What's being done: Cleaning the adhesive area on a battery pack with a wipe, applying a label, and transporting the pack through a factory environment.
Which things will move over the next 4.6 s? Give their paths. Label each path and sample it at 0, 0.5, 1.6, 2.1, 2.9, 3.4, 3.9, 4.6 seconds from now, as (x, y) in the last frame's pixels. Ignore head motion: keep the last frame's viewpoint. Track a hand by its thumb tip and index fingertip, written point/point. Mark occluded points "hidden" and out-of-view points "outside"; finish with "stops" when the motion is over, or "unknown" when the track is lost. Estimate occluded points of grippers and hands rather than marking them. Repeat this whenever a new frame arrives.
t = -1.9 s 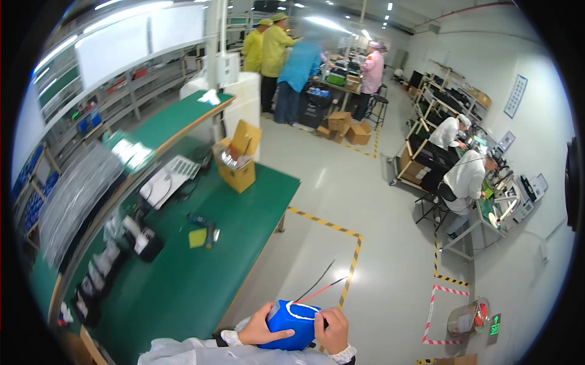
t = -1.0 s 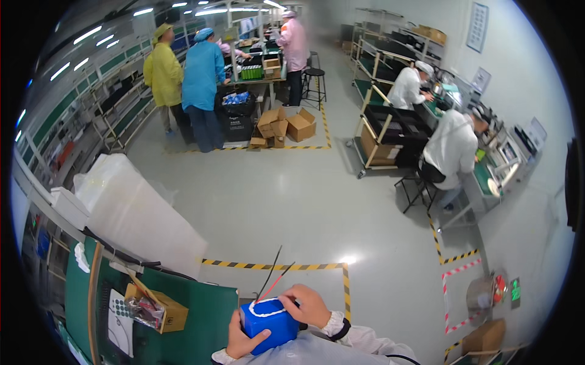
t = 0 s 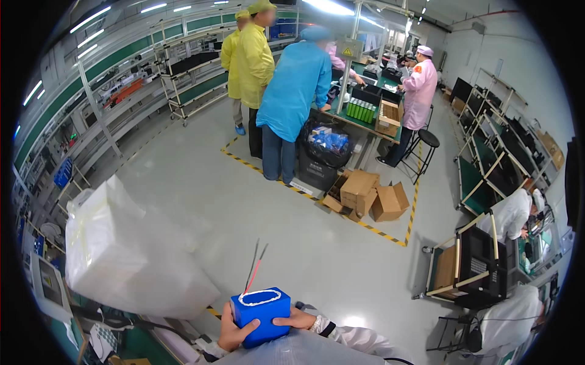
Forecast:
blue battery pack with wires: (261, 317) (243, 255) (189, 147) (172, 134) (135, 126) (117, 133) (98, 150) (76, 170)
left hand: (260, 323)/(244, 303) (236, 257)/(225, 250) (182, 149)/(176, 151) (159, 155)/(161, 159) (134, 125)/(127, 128) (121, 130)/(110, 136) (98, 143)/(92, 153) (76, 165)/(71, 172)
right hand: (272, 322)/(264, 307) (250, 256)/(244, 241) (189, 139)/(188, 144) (174, 129)/(172, 134) (143, 127)/(136, 127) (125, 130)/(115, 136) (106, 147)/(98, 154) (82, 166)/(76, 173)

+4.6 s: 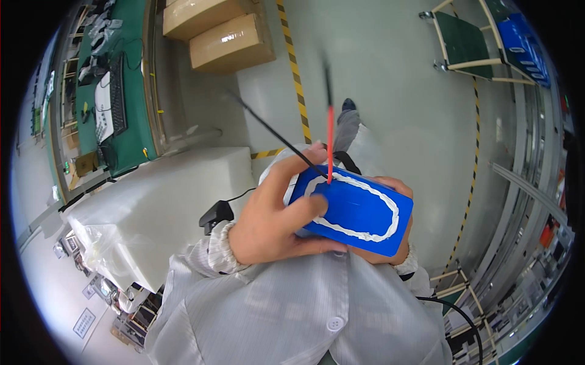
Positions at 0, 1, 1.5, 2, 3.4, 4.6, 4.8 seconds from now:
blue battery pack with wires: (353, 209) (415, 75) (397, 64) (384, 69) (383, 44) outside outside
left hand: (340, 245)/(324, 206) (421, 114)/(417, 85) (405, 102)/(411, 83) (384, 114)/(405, 97) (367, 72)/(346, 26) outside outside
right hand: (340, 242)/(378, 178) (405, 130)/(425, 57) (394, 121)/(412, 51) (388, 121)/(404, 49) (446, 50)/(417, 22) unknown

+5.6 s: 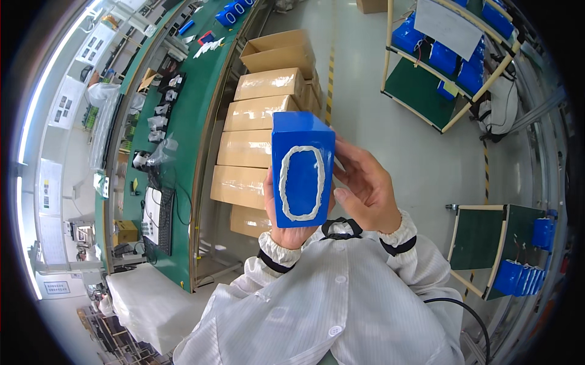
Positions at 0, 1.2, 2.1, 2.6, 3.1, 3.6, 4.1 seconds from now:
blue battery pack with wires: (303, 170) (390, 125) (373, 127) (369, 128) (365, 128) stops
left hand: (268, 169)/(300, 153) (350, 117)/(384, 117) (336, 120)/(371, 121) (333, 120)/(369, 121) (323, 126)/(366, 121) stops
right hand: (342, 190)/(336, 141) (422, 143)/(424, 111) (405, 142)/(407, 117) (402, 143)/(403, 117) (388, 158)/(401, 112) stops

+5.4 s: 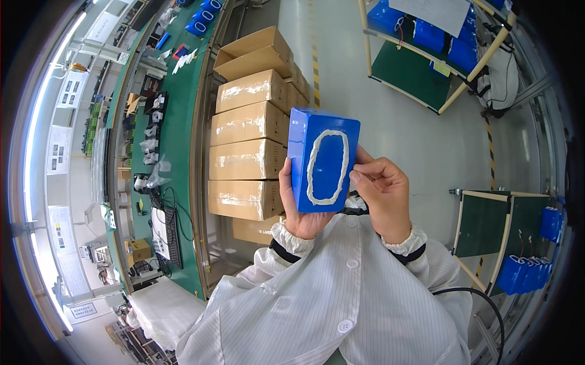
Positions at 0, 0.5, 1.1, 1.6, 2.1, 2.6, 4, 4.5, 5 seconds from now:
blue battery pack with wires: (323, 161) (323, 160) (325, 160) (322, 161) (351, 210) (350, 229) (344, 231) stops
left hand: (287, 160)/(325, 148) (291, 159)/(328, 149) (291, 159)/(328, 150) (281, 162)/(327, 153) (309, 202)/(363, 213) (297, 266)/(304, 206) (319, 263)/(333, 195) (322, 251)/(338, 185) (323, 245)/(340, 177)
right hand: (354, 176)/(355, 172) (356, 175)/(355, 170) (361, 173)/(359, 166) (375, 197)/(395, 150) (379, 228)/(334, 158) (377, 210)/(341, 184) (373, 236)/(344, 188) (376, 233)/(343, 186) (374, 235)/(337, 183)

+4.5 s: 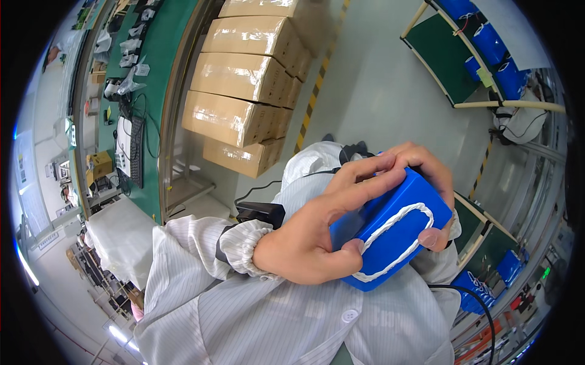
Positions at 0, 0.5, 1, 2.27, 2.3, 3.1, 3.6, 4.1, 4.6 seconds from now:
blue battery pack with wires: (390, 228) (387, 231) (387, 233) (384, 236) (385, 237) (386, 233) (385, 226) (390, 225) (444, 231)
left hand: (353, 245)/(400, 170) (358, 240)/(404, 160) (359, 235)/(406, 164) (362, 235)/(407, 174) (363, 235)/(407, 175) (339, 183)/(378, 165) (360, 269)/(389, 209) (349, 137)/(331, 135) (411, 266)/(448, 212)
right hand: (420, 243)/(396, 167) (417, 244)/(393, 162) (415, 245)/(390, 171) (413, 249)/(391, 177) (414, 248)/(391, 177) (416, 245)/(394, 177) (418, 239)/(394, 170) (423, 238)/(399, 171) (464, 243)/(453, 183)

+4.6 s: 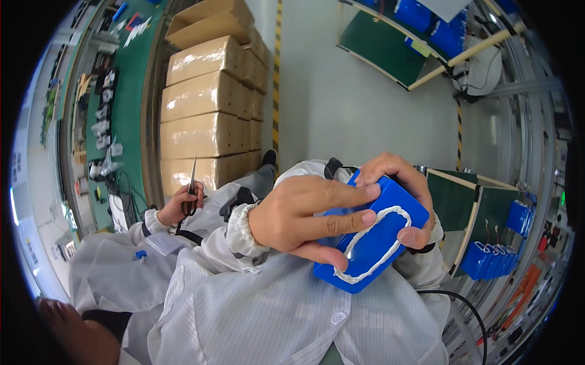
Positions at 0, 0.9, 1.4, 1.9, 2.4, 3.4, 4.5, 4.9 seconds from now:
blue battery pack with wires: (370, 233) (462, 172) (490, 128) (509, 121) (513, 128) (519, 132) (487, 114) (489, 110)
left hand: (339, 275)/(367, 213) (464, 172)/(461, 153) (489, 131)/(472, 52) (507, 122)/(498, 94) (515, 178)/(503, 144) (514, 146)/(505, 129) (501, 139)/(508, 110) (496, 120)/(503, 102)
right hand: (402, 237)/(373, 180) (490, 169)/(458, 133) (513, 126)/(482, 98) (526, 115)/(494, 91) (526, 127)/(495, 99) (541, 119)/(498, 106) (479, 82)/(459, 84) (480, 78)/(464, 83)

